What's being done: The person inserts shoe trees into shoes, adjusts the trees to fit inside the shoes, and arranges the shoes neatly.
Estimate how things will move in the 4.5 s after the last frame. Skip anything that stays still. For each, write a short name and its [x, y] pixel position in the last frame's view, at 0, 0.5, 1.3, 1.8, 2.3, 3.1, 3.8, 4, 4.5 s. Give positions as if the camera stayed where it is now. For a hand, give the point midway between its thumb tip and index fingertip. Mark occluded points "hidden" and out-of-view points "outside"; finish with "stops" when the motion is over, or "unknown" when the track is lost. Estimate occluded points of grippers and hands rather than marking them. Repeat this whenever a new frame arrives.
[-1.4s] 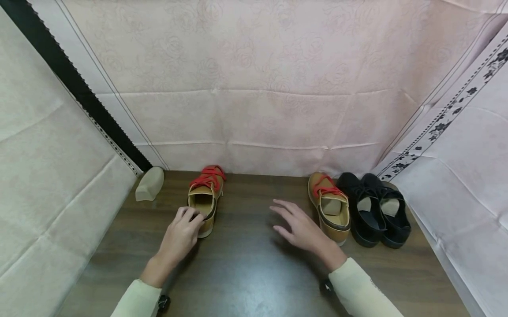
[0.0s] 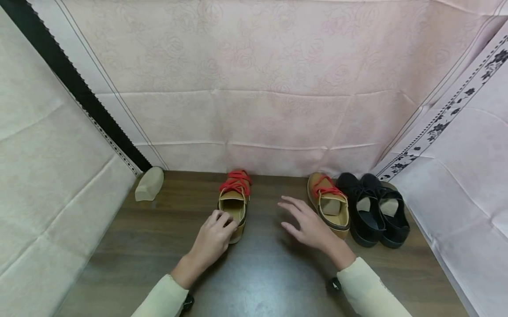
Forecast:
tan shoe with red laces: [234, 203] [242, 206] [257, 211] [264, 214] [267, 218] stops
left hand: [235, 225] [244, 228] [262, 234] [268, 238] [272, 244] [274, 248] [264, 234] [260, 231] [248, 221]

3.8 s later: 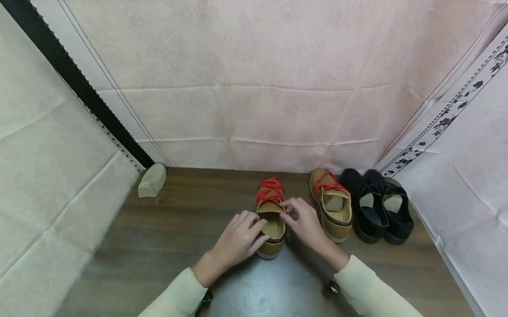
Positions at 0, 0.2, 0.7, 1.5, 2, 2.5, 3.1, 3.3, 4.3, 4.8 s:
left hand: [266, 230] [263, 227] [250, 217] [220, 202] [204, 197] [188, 189] [167, 183] [162, 180] [148, 181] [147, 182]

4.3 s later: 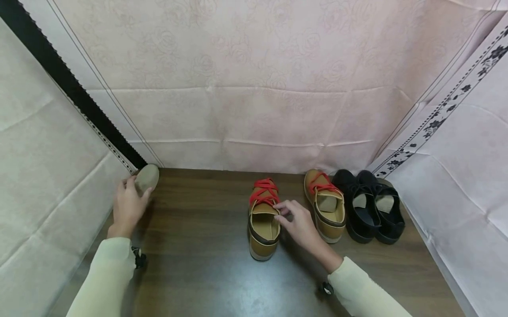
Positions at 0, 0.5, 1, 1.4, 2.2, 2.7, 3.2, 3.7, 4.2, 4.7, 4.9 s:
beige shoe tree: [145, 180] [146, 180] [145, 181] [146, 180] [149, 180] [154, 181] [160, 183] [170, 182] [178, 183] [185, 186] [188, 187]
left hand: [141, 182] [139, 183] [138, 185] [138, 185] [139, 184] [141, 185] [146, 187] [155, 185] [161, 187] [168, 188] [171, 189]

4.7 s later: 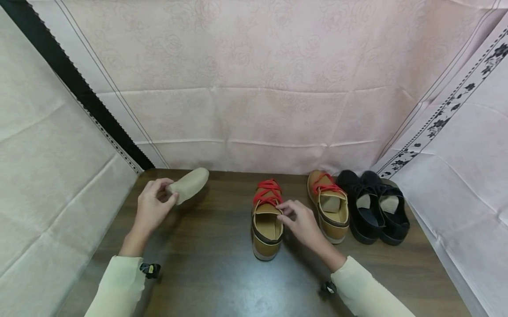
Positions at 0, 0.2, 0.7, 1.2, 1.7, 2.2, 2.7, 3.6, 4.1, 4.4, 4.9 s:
beige shoe tree: [190, 185] [192, 186] [201, 188] [210, 191] [217, 196] [225, 204] [232, 211] [242, 224] [248, 226] [253, 226] [259, 227]
left hand: [173, 188] [176, 189] [183, 190] [192, 191] [198, 196] [207, 201] [214, 207] [226, 217] [238, 220] [245, 222] [254, 222]

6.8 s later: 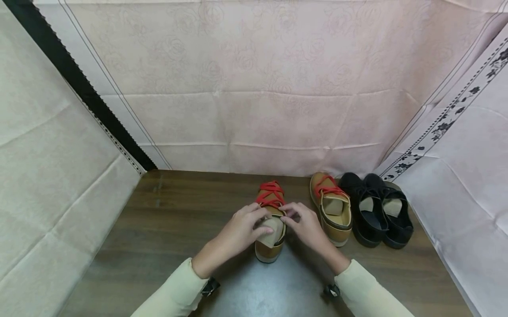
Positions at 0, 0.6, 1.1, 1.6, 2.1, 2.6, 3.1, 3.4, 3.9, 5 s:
left hand: [271, 226] [274, 224] [273, 221] [273, 220] [273, 218] [273, 217] [273, 218] [272, 216] stops

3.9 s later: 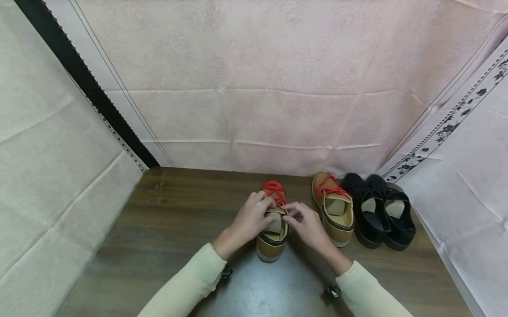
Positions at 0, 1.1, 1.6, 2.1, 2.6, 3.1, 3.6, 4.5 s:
left hand: [274, 213] [276, 213] [275, 212] [272, 213] [271, 211] [273, 213] [271, 212] [275, 230]

